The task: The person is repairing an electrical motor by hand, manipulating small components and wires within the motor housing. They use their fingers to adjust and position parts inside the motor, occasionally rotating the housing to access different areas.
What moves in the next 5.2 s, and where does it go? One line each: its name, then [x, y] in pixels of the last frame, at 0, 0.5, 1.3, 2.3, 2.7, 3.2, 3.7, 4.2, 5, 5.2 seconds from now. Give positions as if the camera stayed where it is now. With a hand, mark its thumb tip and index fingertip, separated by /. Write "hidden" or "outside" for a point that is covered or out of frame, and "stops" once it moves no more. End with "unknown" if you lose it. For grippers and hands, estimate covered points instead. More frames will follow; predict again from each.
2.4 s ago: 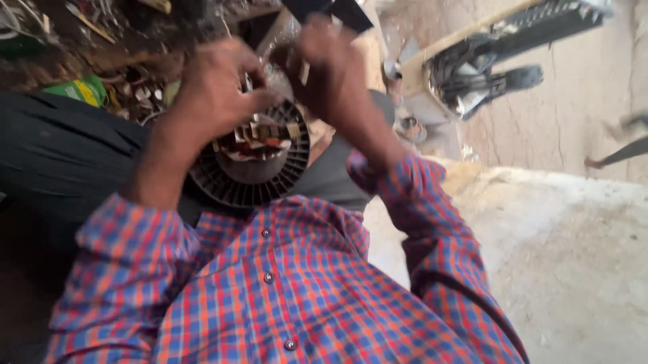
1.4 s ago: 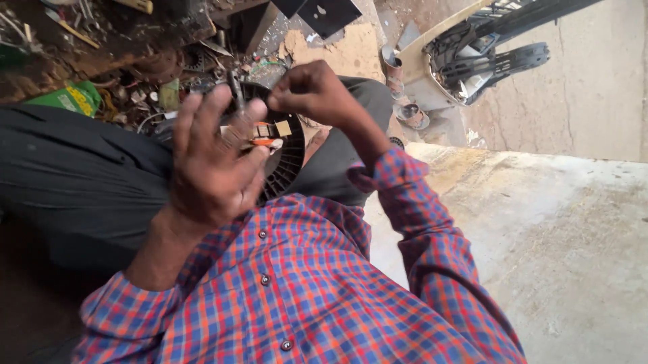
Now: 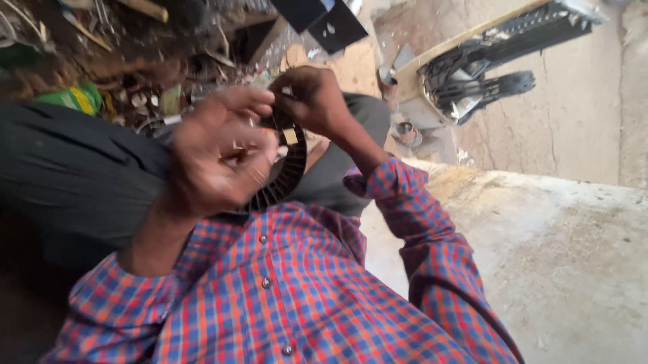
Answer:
left hand: [254, 152]/[251, 148] [262, 160]/[264, 153] [275, 157]/[267, 161] [260, 105]/[257, 101] [265, 157]/[270, 154] [266, 127]/[267, 112] [259, 162]/[257, 157] [262, 107]/[264, 97] [260, 152]/[269, 132] [231, 115]/[230, 98]
right hand: [280, 95]/[281, 88] [305, 167]/[302, 159] [308, 174]/[299, 169] [284, 80]/[286, 73] [306, 164]/[298, 155] [283, 176]/[279, 169] [293, 110]/[294, 102] [292, 196]/[287, 188] [312, 133]/[304, 128] [282, 82]/[288, 77]

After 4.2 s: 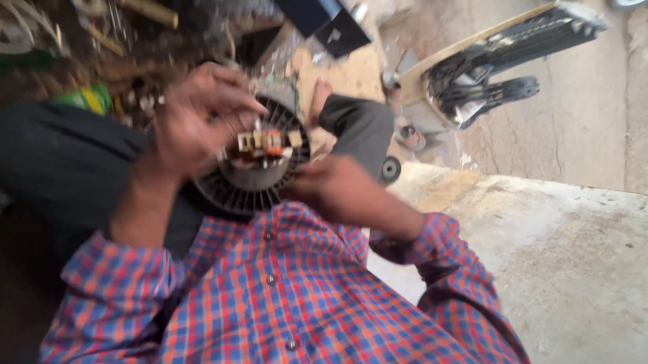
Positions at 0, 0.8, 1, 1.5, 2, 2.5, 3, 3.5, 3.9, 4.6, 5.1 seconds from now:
motor stator with copper coils and shaft: [263, 144] [264, 141] [267, 142] [257, 147] [263, 148] [258, 148] [247, 149] [263, 142] [260, 145] [257, 152] [252, 161]
thin copper wire: hidden hidden [276, 109] [264, 119] [251, 131] [250, 134] [259, 127] [268, 120] [275, 114] [285, 156] hidden
left hand: [268, 110]/[269, 99] [265, 153]/[274, 134] [237, 117]/[236, 101] [260, 167]/[262, 163] [273, 161]/[277, 150] [257, 167]/[249, 147] [276, 112]/[255, 100] [266, 162]/[256, 165] [267, 111]/[259, 105] [249, 181]/[254, 174] [254, 183]/[232, 165]
right hand: [295, 197]/[290, 189] [315, 136]/[308, 131] [287, 85]/[293, 80] [313, 151]/[309, 147] [254, 118]/[256, 111] [249, 113]/[252, 105] [253, 85]/[261, 77] [320, 167]/[314, 155] [272, 71]/[275, 68] [297, 159]/[302, 149] [277, 184]/[277, 144]

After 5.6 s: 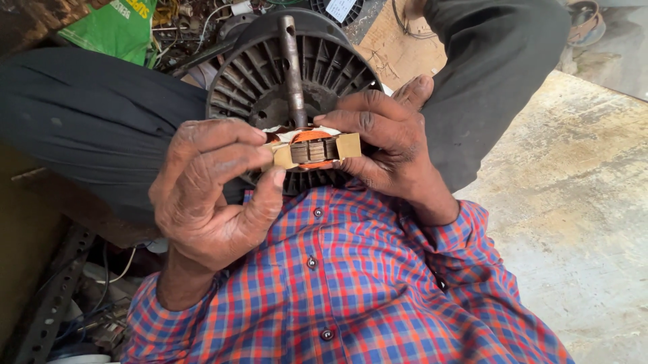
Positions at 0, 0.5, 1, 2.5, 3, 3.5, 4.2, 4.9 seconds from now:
motor stator with copper coils and shaft: [309, 149] [310, 173] [315, 176] [311, 150] [312, 150] [312, 148] [315, 120] [309, 134]
left hand: [282, 172]/[260, 155] [306, 224]/[292, 208] [312, 227]/[296, 210] [296, 185]/[279, 154] [295, 185]/[281, 154] [293, 177]/[276, 158] [304, 148]/[330, 140] [326, 120]/[343, 99]
right hand: [330, 162]/[327, 120] [344, 185]/[335, 149] [337, 174]/[343, 146] [308, 169]/[308, 177] [310, 182]/[307, 184] [326, 174]/[330, 177] [378, 193]/[379, 178] [332, 170]/[324, 166]

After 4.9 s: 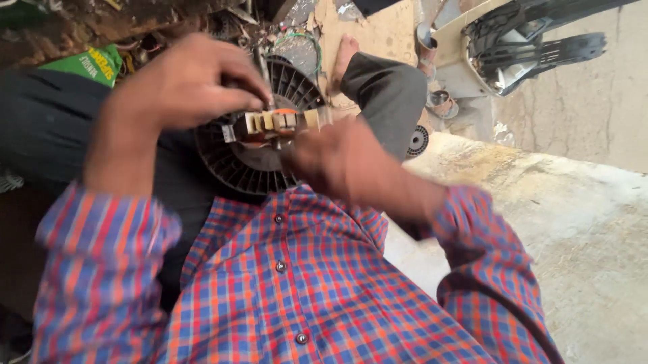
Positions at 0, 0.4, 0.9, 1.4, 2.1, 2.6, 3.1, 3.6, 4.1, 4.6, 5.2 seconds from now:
motor stator with copper coils and shaft: [273, 123] [284, 123] [282, 121] [267, 122] [288, 117] [277, 121] [271, 122] [275, 127] [282, 117] [283, 120] [287, 120]
left hand: [286, 109]/[296, 97] [276, 103]/[271, 90] [281, 143]/[276, 141] [292, 110]/[298, 94] [293, 132]/[290, 128] [280, 146]/[276, 145] [287, 109]/[294, 101] [303, 62]/[284, 53] [273, 140]/[273, 137] [289, 135]/[289, 129] [292, 141]/[297, 137]
right hand: [292, 153]/[287, 148] [302, 50]/[305, 43] [334, 137]/[339, 129] [294, 135]/[285, 131] [363, 114]/[376, 89] [359, 115]/[361, 112] [304, 152]/[293, 145] [298, 46]/[304, 41] [311, 74]/[317, 65] [331, 121]/[336, 117] [329, 148]/[327, 141]

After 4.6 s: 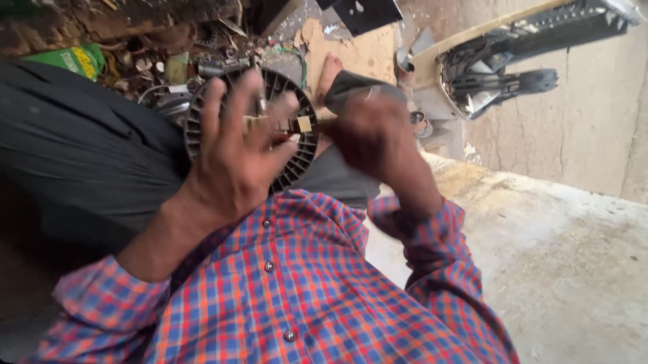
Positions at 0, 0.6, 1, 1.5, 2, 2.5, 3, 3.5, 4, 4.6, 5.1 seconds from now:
motor stator with copper coils and shaft: [271, 125] [276, 125] [268, 125] [267, 130] [272, 125] [275, 125] [266, 126] [263, 129] [267, 125] [275, 124] [250, 127]
left hand: [277, 140]/[278, 135] [280, 146]/[285, 143] [273, 123]/[282, 107] [273, 80]/[268, 75] [268, 149]/[258, 145] [270, 141]/[270, 141] [288, 103]/[290, 92] [301, 77]/[270, 59] [266, 147]/[259, 138] [284, 145]/[285, 135] [281, 115]/[283, 104]
right hand: [316, 131]/[321, 127] [314, 156]/[312, 148] [340, 112]/[361, 100] [298, 53]/[308, 49] [301, 96]/[308, 87] [318, 156]/[301, 150] [291, 154]/[282, 146] [293, 73]/[293, 65] [314, 129]/[313, 121] [301, 179]/[294, 168] [278, 119]/[273, 112]

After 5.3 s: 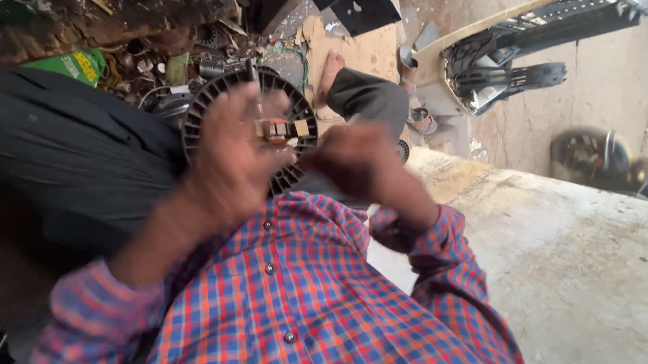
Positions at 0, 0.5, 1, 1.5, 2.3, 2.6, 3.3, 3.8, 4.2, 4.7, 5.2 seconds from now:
motor stator with copper coils and shaft: [273, 129] [263, 130] [259, 130] [267, 127] [280, 128] [275, 122] [267, 110] [254, 110] [264, 117] [257, 110] [264, 121]
left hand: [270, 144]/[281, 143] [278, 106]/[281, 93] [300, 91]/[277, 69] [261, 130]/[263, 122] [285, 136]/[290, 105] [289, 125]/[288, 119] [257, 114]/[257, 101] [293, 76]/[276, 58] [248, 85]/[255, 72] [251, 142]/[260, 127] [274, 74]/[265, 61]
right hand: [304, 168]/[296, 167] [288, 161]/[281, 155] [287, 80]/[293, 75] [301, 66]/[303, 58] [278, 79]/[275, 66] [261, 53]/[257, 46] [254, 61]/[257, 52] [263, 47]/[267, 41] [272, 164]/[275, 158] [289, 117]/[288, 111] [281, 50]/[272, 28]

